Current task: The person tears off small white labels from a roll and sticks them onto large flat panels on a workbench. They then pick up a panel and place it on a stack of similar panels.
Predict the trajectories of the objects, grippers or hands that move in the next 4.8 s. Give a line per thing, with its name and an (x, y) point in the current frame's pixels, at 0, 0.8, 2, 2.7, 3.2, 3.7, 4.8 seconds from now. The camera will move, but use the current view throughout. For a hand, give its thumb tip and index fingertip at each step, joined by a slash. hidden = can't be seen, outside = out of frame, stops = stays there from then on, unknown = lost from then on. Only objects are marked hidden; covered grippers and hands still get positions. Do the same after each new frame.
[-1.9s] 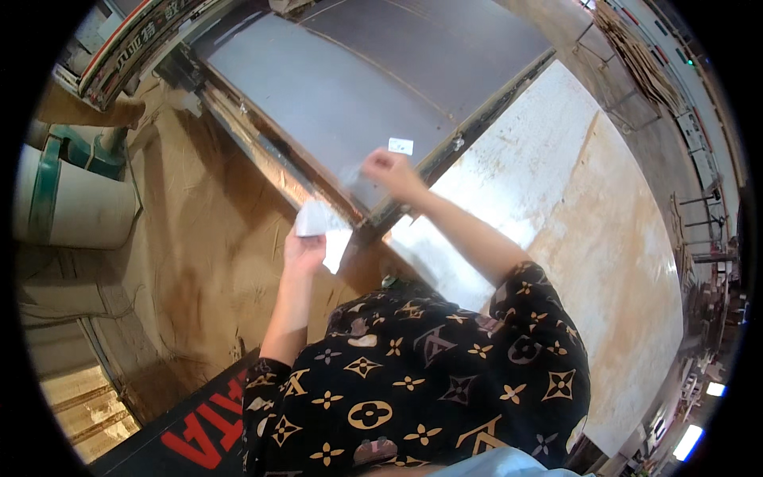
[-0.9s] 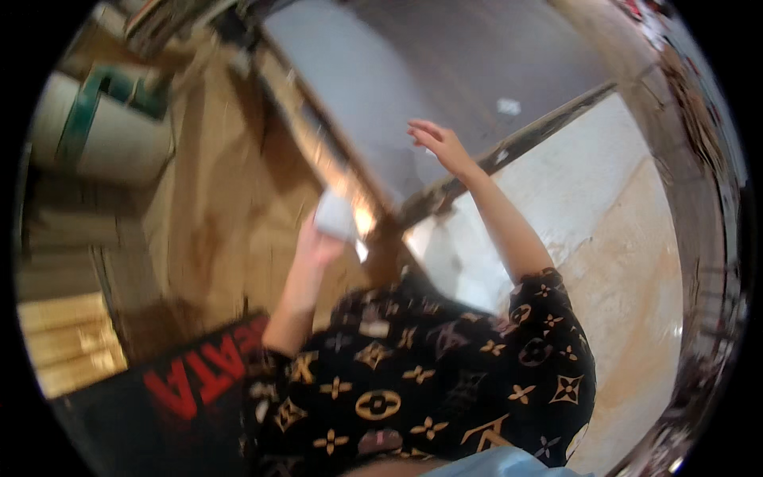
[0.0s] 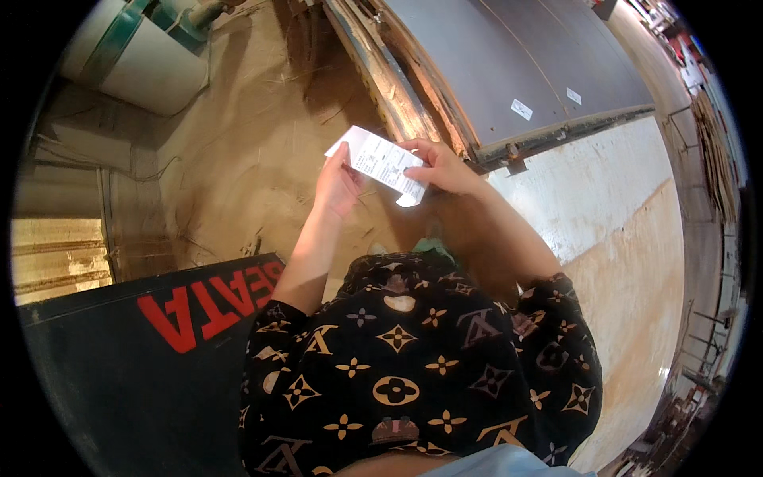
long white strip of labels: (379, 161) (383, 154) (403, 89) (409, 57) (340, 94) (270, 108) (275, 57)
small white printed label: hidden hidden (610, 78) (597, 61) stops
left hand: (340, 143)/(352, 142) (352, 128)/(366, 126) (381, 69)/(384, 74) (395, 51)/(397, 53) (279, 81)/(293, 71) (204, 122)/(215, 111) (191, 82)/(199, 74)
right hand: (409, 174)/(397, 152) (410, 156)/(391, 133) (611, 91)/(614, 92) (555, 61)/(546, 57) (391, 105)/(381, 105) (332, 92)/(325, 92) (360, 36)/(353, 37)

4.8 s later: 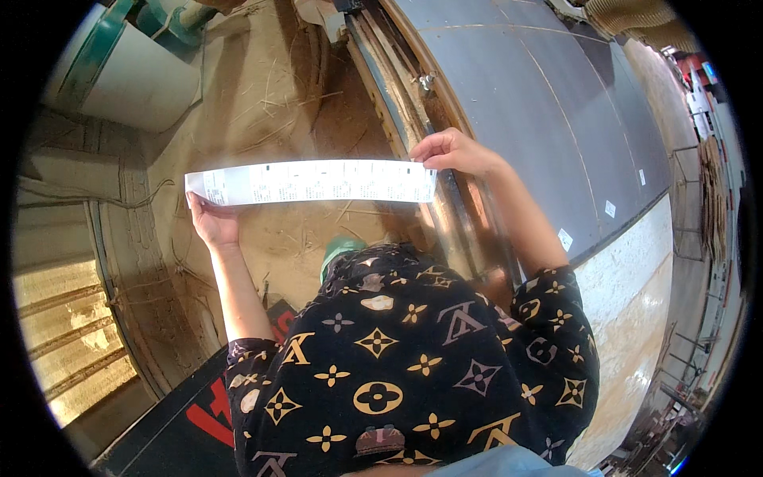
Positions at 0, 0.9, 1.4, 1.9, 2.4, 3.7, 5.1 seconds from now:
long white strip of labels: (311, 181) (270, 165) (261, 165) (187, 168) (241, 117) (272, 53) (165, 22)
small white printed label: hidden hidden hidden hidden (245, 126) (450, 38) (450, 38)
left hand: (191, 196)/(198, 178) (176, 181)/(176, 176) (172, 174)/(175, 165) (175, 164)/(184, 152) (236, 115)/(241, 109) (264, 55)/(269, 53) (165, 25)/(171, 25)
right hand: (429, 168)/(417, 161) (447, 161)/(436, 156) (417, 168)/(413, 163) (196, 169)/(191, 154) (257, 124)/(254, 119) (360, 33)/(362, 28) (162, 23)/(163, 20)

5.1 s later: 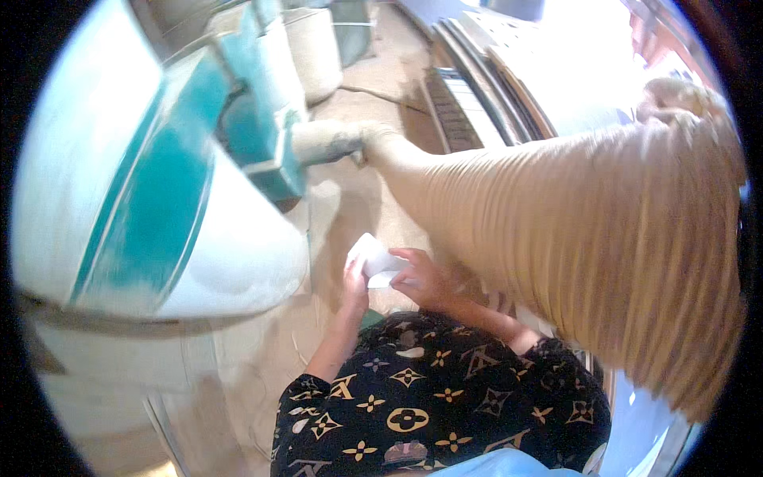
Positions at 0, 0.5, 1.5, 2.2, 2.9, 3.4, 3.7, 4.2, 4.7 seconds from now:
long white strip of labels: (374, 259) (361, 153) (407, 118) (387, 237) (361, 390) outside outside outside outside
small white printed label: hidden (373, 146) (580, 178) hidden hidden hidden hidden hidden hidden
left hand: (360, 252)/(364, 246) (353, 134)/(359, 133) (403, 107)/(404, 113) (369, 163)/(371, 168) (371, 398)/(371, 400) outside outside outside outside
right hand: (395, 287)/(397, 280) (387, 147)/(389, 144) (581, 177)/(593, 183) (393, 122)/(389, 128) (346, 369)/(352, 370) outside outside outside outside

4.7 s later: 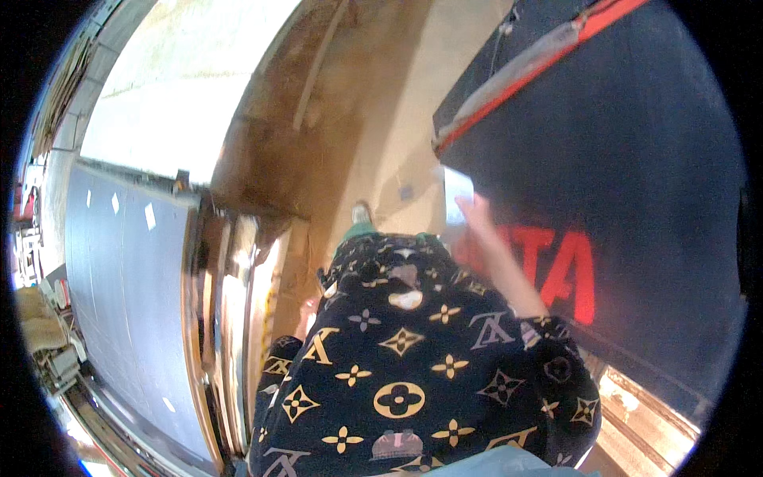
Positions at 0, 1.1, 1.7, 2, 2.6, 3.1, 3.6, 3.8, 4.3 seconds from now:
long white strip of labels: (457, 194) outside outside outside outside outside outside outside outside
left hand: (321, 292)/(317, 292) (346, 30)/(345, 34) outside outside outside outside outside outside outside
right hand: (459, 199)/(460, 196) outside outside outside outside outside outside outside outside

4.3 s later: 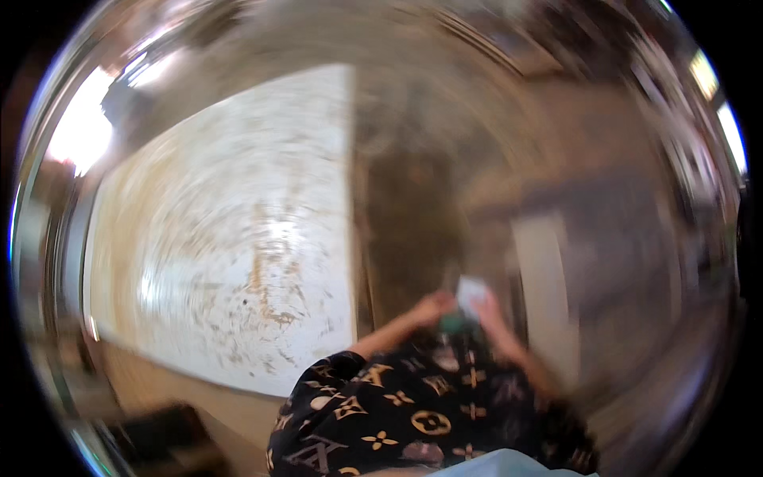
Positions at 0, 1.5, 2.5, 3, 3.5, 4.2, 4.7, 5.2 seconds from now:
long white strip of labels: (471, 295) (364, 29) (250, 40) (210, 56) (164, 87) (131, 114) (107, 139) (102, 163)
left hand: (454, 305)/(454, 298) (343, 15)/(335, 14) (223, 50)/(219, 56) (194, 67)/(195, 69) (155, 93)/(151, 101) (123, 121)/(123, 123) (104, 143)/(105, 146) (101, 161)/(102, 165)
right hand: (472, 299)/(473, 289) (413, 43)/(410, 45) (282, 26)/(281, 30) (218, 46)/(216, 50) (168, 81)/(166, 84) (127, 113)/(125, 115) (103, 141)/(102, 141) (91, 183)/(90, 184)

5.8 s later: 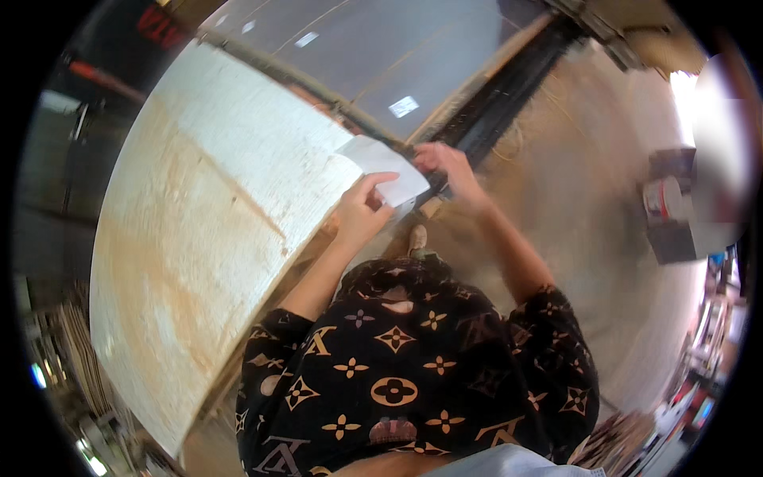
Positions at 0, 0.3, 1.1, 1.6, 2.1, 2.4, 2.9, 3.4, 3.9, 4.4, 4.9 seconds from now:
long white strip of labels: (385, 171) (449, 212) (593, 262) (604, 222) (616, 156) (615, 143) (607, 105) (584, 77) (558, 49) (547, 42) (521, 34)
left hand: (388, 205)/(389, 181) (447, 236)/(454, 215) (601, 234)/(606, 215) (616, 186)/(619, 170) (616, 126)/(596, 105) (610, 152)/(606, 141) (603, 92)/(601, 90) (568, 50)/(563, 48) (542, 26)/(533, 23) (540, 36)/(531, 33) (520, 30)/(511, 28)
right hand: (431, 150)/(415, 146) (454, 244)/(454, 233) (575, 309)/(572, 305) (588, 277)/(585, 276) (618, 190)/(613, 187) (623, 142)/(616, 138) (617, 116)/(608, 108) (606, 108)/(597, 104) (586, 80)/(575, 76) (558, 44)/(550, 34) (543, 31)/(541, 30)

